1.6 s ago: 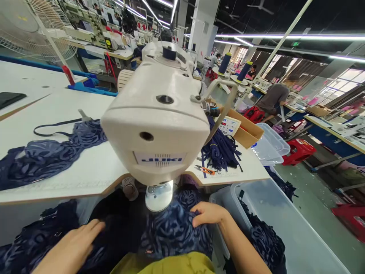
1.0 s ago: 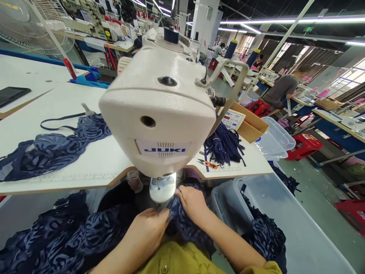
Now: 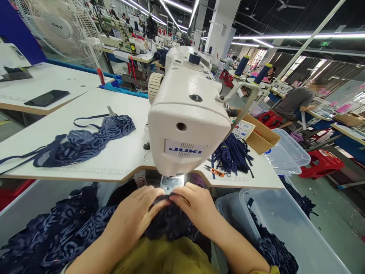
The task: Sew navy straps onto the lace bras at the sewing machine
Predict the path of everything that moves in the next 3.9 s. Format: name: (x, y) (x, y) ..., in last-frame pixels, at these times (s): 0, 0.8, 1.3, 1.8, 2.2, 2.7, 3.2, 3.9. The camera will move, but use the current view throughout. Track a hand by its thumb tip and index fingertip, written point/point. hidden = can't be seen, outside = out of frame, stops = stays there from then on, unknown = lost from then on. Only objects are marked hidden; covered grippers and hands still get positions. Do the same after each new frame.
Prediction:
navy patterned lace bra: (171, 219) (183, 210) (183, 208) (181, 208) (181, 208) (182, 209) stops
left hand: (165, 203)/(165, 195) (166, 197)/(178, 186) (164, 197)/(178, 186) (165, 195)/(175, 185) (170, 194)/(177, 185) (171, 200)/(178, 185) stops
right hand: (172, 199)/(170, 201) (185, 172)/(183, 173) (184, 173)/(181, 173) (182, 173)/(177, 176) (183, 173)/(179, 175) (185, 176)/(184, 177) stops

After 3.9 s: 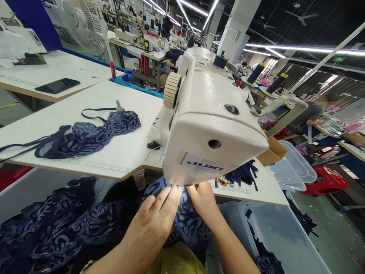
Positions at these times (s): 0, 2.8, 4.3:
navy patterned lace bra: (185, 217) hidden (178, 223)
navy strap: hidden (223, 173) (195, 184)
right hand: (190, 180)/(187, 181) (219, 177)/(217, 179) (187, 185)/(189, 180)

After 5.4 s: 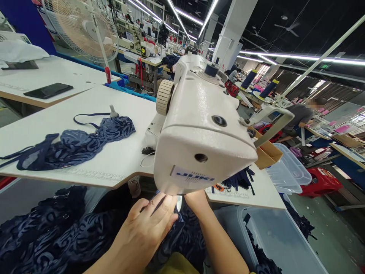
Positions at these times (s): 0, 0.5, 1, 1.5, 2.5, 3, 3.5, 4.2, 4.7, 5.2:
navy patterned lace bra: (180, 232) (182, 231) (180, 235) (179, 238) (182, 234) (179, 236) (179, 240) (163, 236) (177, 231) (179, 231)
left hand: (174, 213)/(180, 199) (175, 212)/(180, 198) (177, 217)/(178, 199) (176, 217)/(179, 203) (178, 214)/(180, 198) (174, 212)/(178, 198) (175, 216)/(182, 201) (157, 216)/(156, 209) (170, 223)/(183, 205) (173, 212)/(181, 199)
right hand: (179, 178)/(175, 168) (177, 177)/(173, 166) (178, 180)/(170, 172) (177, 179)/(173, 166) (179, 178)/(176, 166) (177, 177)/(173, 165) (182, 203)/(180, 211) (171, 199)/(173, 202) (183, 199)/(181, 195) (185, 191)/(184, 190)

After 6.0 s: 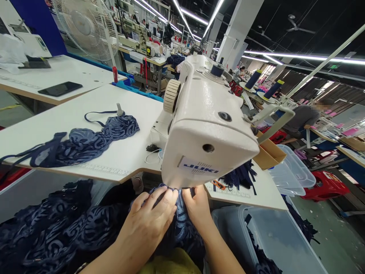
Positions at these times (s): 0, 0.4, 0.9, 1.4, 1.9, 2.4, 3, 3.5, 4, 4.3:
navy patterned lace bra: (181, 225) (181, 223) (175, 217) (163, 198) (171, 197) (170, 197) (168, 195) (166, 195) (168, 195) (170, 195)
left hand: (175, 205)/(181, 195) (176, 210)/(185, 198) (160, 218)/(165, 200) (139, 202)/(153, 185) (161, 212)/(178, 200) (159, 210)/(179, 199) (162, 213)/(179, 198) (162, 214)/(180, 197) (157, 212)/(173, 195) (156, 211)/(174, 196)
right hand: (186, 186)/(185, 186) (189, 187)/(188, 188) (209, 207)/(215, 215) (192, 195)/(194, 191) (189, 197)/(186, 186) (186, 190)/(184, 197) stops

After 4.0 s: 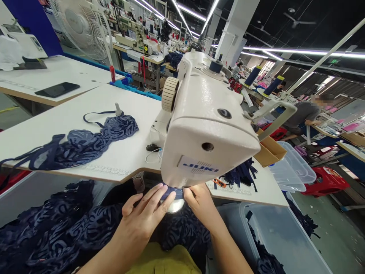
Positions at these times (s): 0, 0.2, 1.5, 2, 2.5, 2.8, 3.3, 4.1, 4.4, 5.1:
navy patterned lace bra: (169, 194) (171, 194) (176, 255) (177, 234) (181, 231) (183, 229) (162, 241) (172, 241) (178, 236) (169, 234)
navy strap: hidden hidden hidden (133, 228) (66, 200) (70, 207) (165, 210) (174, 216) (180, 215) (171, 220)
left hand: (158, 211)/(174, 194) (157, 210)/(175, 195) (180, 273)/(192, 235) (130, 224)/(120, 240) (12, 207)/(16, 211) (70, 182)/(71, 181) (162, 217)/(166, 218) (165, 226)/(172, 215) (171, 229)/(175, 215) (160, 221)/(162, 213)
right hand: (187, 187)/(185, 196) (188, 187)/(185, 195) outside unknown

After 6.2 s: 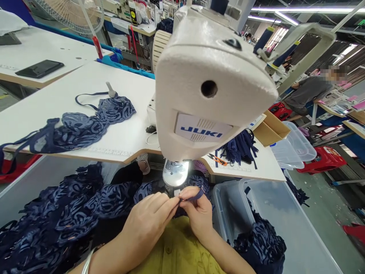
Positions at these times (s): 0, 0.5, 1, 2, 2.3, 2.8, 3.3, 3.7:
navy patterned lace bra: (171, 196) (171, 195) (178, 205) (185, 195) (187, 194) (187, 195) stops
navy strap: (194, 198) (199, 209) (193, 180) (183, 169) (184, 169) hidden hidden hidden
left hand: (174, 207)/(179, 200) (174, 210)/(178, 200) (175, 192)/(175, 189) (177, 185)/(184, 175) (178, 182)/(185, 175) (179, 182)/(186, 172) (179, 182)/(185, 172) (178, 182)/(181, 170)
right hand: (180, 202)/(182, 200) (185, 204)/(184, 210) (182, 184)/(180, 185) unknown

